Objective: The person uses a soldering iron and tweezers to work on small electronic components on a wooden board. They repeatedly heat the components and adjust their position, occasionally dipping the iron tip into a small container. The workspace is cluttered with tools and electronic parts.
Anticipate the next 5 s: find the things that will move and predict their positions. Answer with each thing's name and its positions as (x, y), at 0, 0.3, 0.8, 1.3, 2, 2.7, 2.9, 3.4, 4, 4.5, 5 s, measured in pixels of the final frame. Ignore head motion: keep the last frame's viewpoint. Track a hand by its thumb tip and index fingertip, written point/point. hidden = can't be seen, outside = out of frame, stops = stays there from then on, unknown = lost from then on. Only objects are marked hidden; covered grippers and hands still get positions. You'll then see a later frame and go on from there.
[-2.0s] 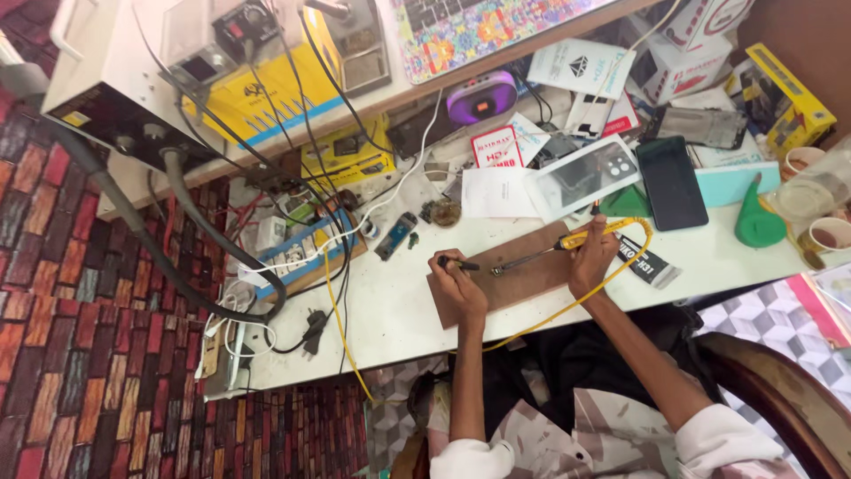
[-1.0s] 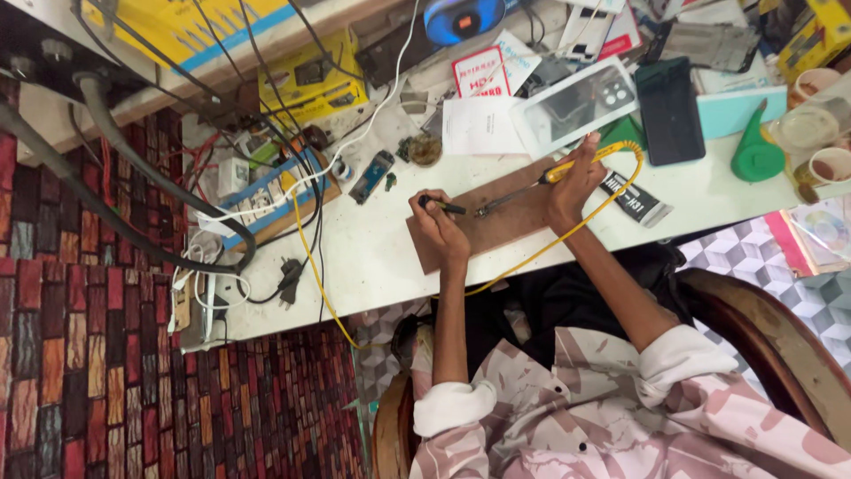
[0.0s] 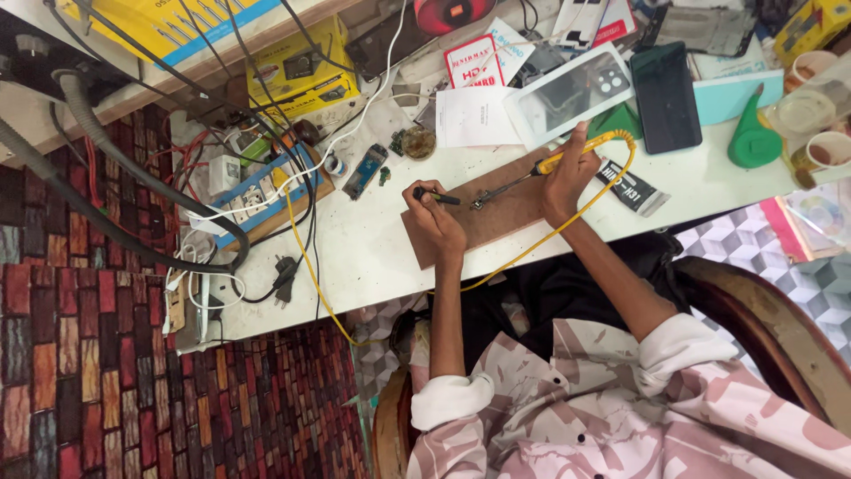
yellow soldering iron: (545, 166) (582, 188) (545, 177) (526, 184) (543, 189) (582, 156) (591, 158) (645, 158) (660, 162) (655, 152) (520, 142)
black and green screwdriver: (440, 197) (466, 218) (466, 213) (464, 211) (443, 223) (461, 223) (479, 234) stops
small circuit board: (477, 202) (477, 202) (477, 202) (477, 202) (477, 202) (477, 202) (513, 228) (503, 221) (505, 218) (504, 232) (504, 232)
left hand: (420, 191)/(429, 180) (450, 214)/(458, 202) (452, 213)/(459, 199) (448, 209)/(457, 198) (426, 226)/(435, 218) (484, 260)/(484, 243) (494, 242)/(493, 217) (485, 229)/(492, 214) (504, 228)/(498, 222) (479, 250)/(476, 212) (477, 286)/(479, 241)
right hand: (587, 115)/(558, 153) (628, 137)/(589, 174) (516, 183)/(536, 189) (512, 204)/(527, 190) (520, 199)/(545, 190) (588, 154)/(591, 151) (598, 158)/(600, 153) (660, 157)/(657, 159) (675, 161)/(675, 159) (664, 156)/(666, 146) (512, 149)/(518, 139)

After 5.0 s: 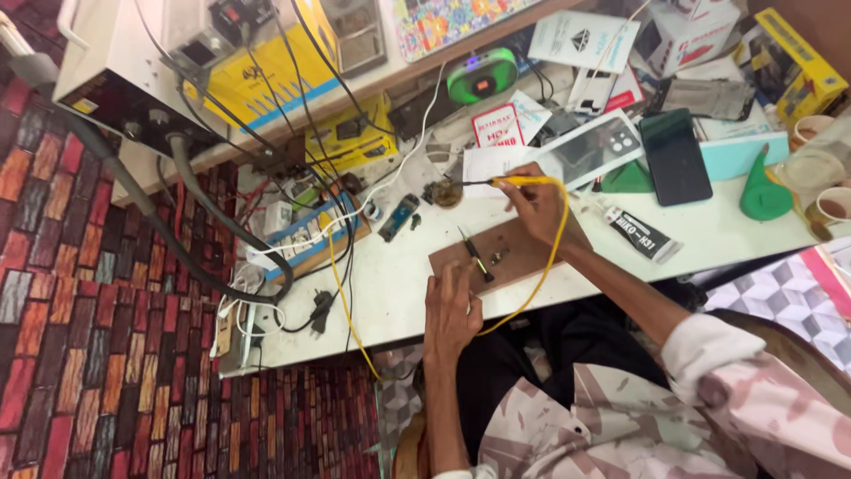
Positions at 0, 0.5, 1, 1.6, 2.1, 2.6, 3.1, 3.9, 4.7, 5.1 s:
yellow soldering iron: (508, 182) (490, 184) (485, 189) (506, 177) (486, 189) (485, 190) (585, 193) (554, 195) (563, 205) (567, 207)
black and green screwdriver: (476, 257) (476, 257) (476, 257) (476, 257) (476, 257) (476, 257) (456, 280) (475, 246) (452, 238) (457, 238)
left hand: (469, 300)/(471, 261) (487, 293)/(469, 249) (491, 293)/(472, 251) (496, 291)/(476, 256) (498, 292)/(480, 258) (493, 295)/(483, 264) (449, 286)/(453, 274) (460, 240)/(469, 239) (437, 238)/(447, 235) (447, 235)/(454, 233)
right hand: (502, 188)/(507, 181) (492, 192)/(489, 182) (485, 198)/(483, 185) (511, 183)/(512, 172) (488, 197)/(485, 185) (488, 193)/(485, 184) (614, 193)/(599, 194) (585, 183)/(566, 188) (595, 183)/(576, 195) (603, 186)/(581, 198)

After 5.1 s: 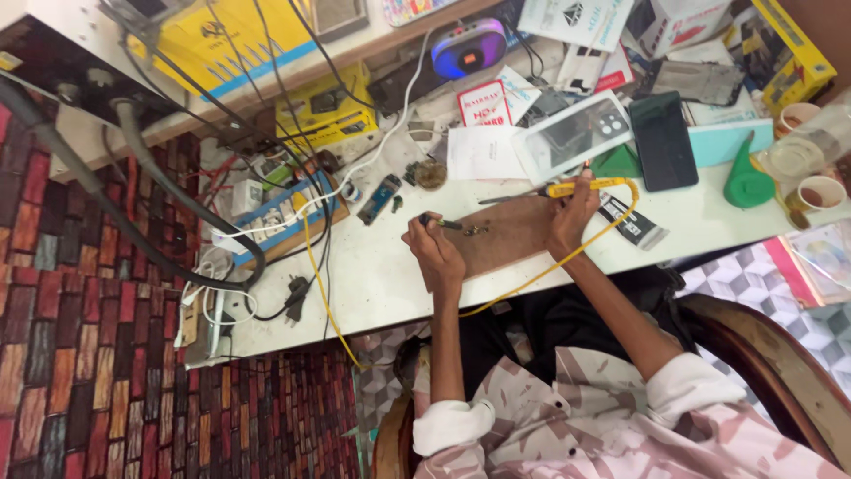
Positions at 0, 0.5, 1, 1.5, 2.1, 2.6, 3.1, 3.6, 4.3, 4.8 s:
yellow soldering iron: (556, 190) (551, 196) (549, 196) (547, 197) (543, 198) (545, 199) (545, 199) (539, 200) (517, 195) (471, 184)
right hand: (593, 169)/(570, 182) (586, 169)/(565, 181) (581, 173)/(561, 188) (574, 173)/(556, 191) (569, 171)/(554, 190) (571, 171)/(552, 189) (569, 173)/(553, 189) (559, 175)/(544, 192) (527, 169)/(524, 185) (456, 191)/(476, 191)

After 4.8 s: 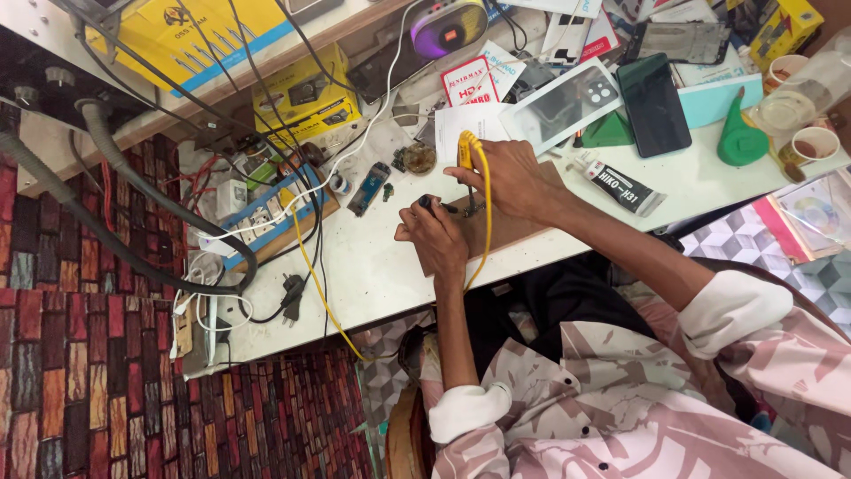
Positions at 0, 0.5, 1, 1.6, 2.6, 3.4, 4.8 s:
yellow soldering iron: (467, 160) (473, 164) (476, 170) (513, 140) (486, 136) (552, 175) (542, 171)
right hand: (452, 168)/(472, 167) (458, 187)/(480, 177) (457, 185)/(477, 178) (520, 134)/(520, 132) (500, 137)/(498, 132) (579, 150)/(571, 165) (563, 142)/(558, 161)

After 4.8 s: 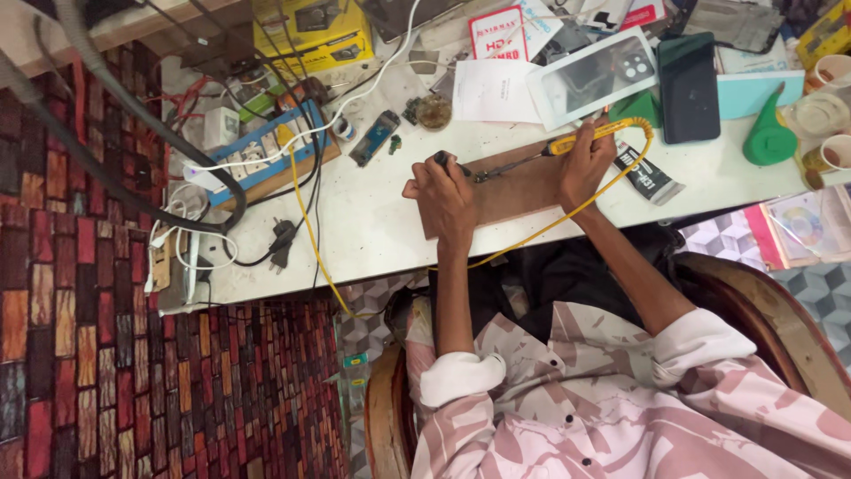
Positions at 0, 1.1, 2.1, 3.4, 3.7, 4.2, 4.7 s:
yellow soldering iron: (561, 145) (507, 133) (513, 127) (587, 123) (586, 95) (556, 117) (564, 121)
black and green screwdriver: (456, 165) (455, 165) (427, 158) (412, 185) stops
left hand: (451, 159)/(449, 163) (453, 160)/(450, 162) (424, 171)/(418, 157) (475, 184)/(471, 175) (477, 184)/(469, 181) (482, 184)/(472, 184) (479, 189)/(470, 167)
right hand: (589, 117)/(580, 137) (493, 130)/(513, 128) (490, 131)/(516, 131) (602, 125)/(599, 129) (612, 92)/(604, 102) (574, 113)/(568, 121) (585, 117)/(576, 127)

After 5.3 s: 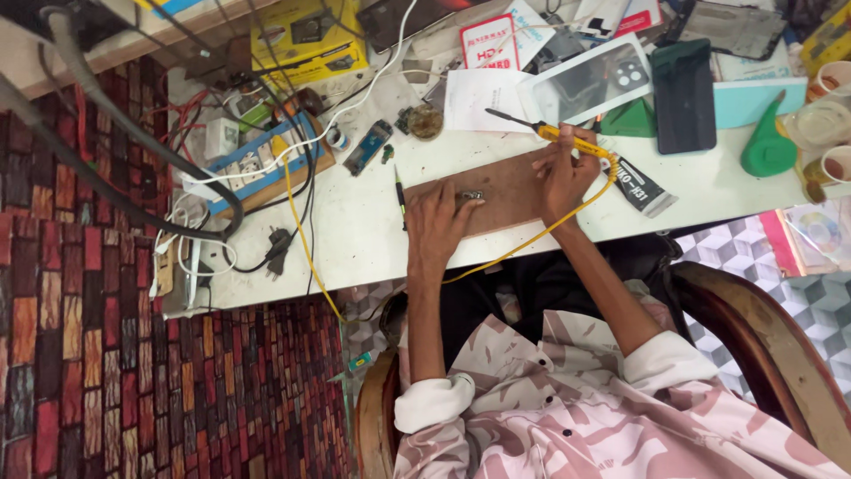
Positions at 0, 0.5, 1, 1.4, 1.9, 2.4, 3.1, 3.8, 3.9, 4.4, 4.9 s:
yellow soldering iron: (549, 132) (546, 137) (517, 123) (486, 116) (483, 116) (479, 120) (482, 119) (479, 121) (480, 118) (478, 119) (485, 119)
small circuit board: (473, 196) (461, 193) (457, 199) (455, 199) (461, 196) (468, 202) (468, 202) (462, 203) (470, 200) (470, 200) (445, 173)
left hand: (480, 201)/(452, 184) (464, 199)/(456, 191) (460, 204)/(447, 184) (458, 201)/(454, 195) (462, 199)/(462, 192) (466, 203)/(461, 188) (472, 208)/(466, 203) (470, 206)/(464, 194) (469, 202)/(462, 189) (475, 207)/(465, 195) (439, 185)/(443, 173)
right hand: (567, 129)/(556, 132) (561, 127)/(554, 135) (534, 117)/(530, 121) (495, 114)/(495, 111) (493, 116)/(492, 111) (485, 121)/(486, 114) (491, 117)/(490, 114) (477, 119)/(476, 113) (481, 118)/(479, 110) (482, 118)/(478, 112) (492, 115)/(489, 111)

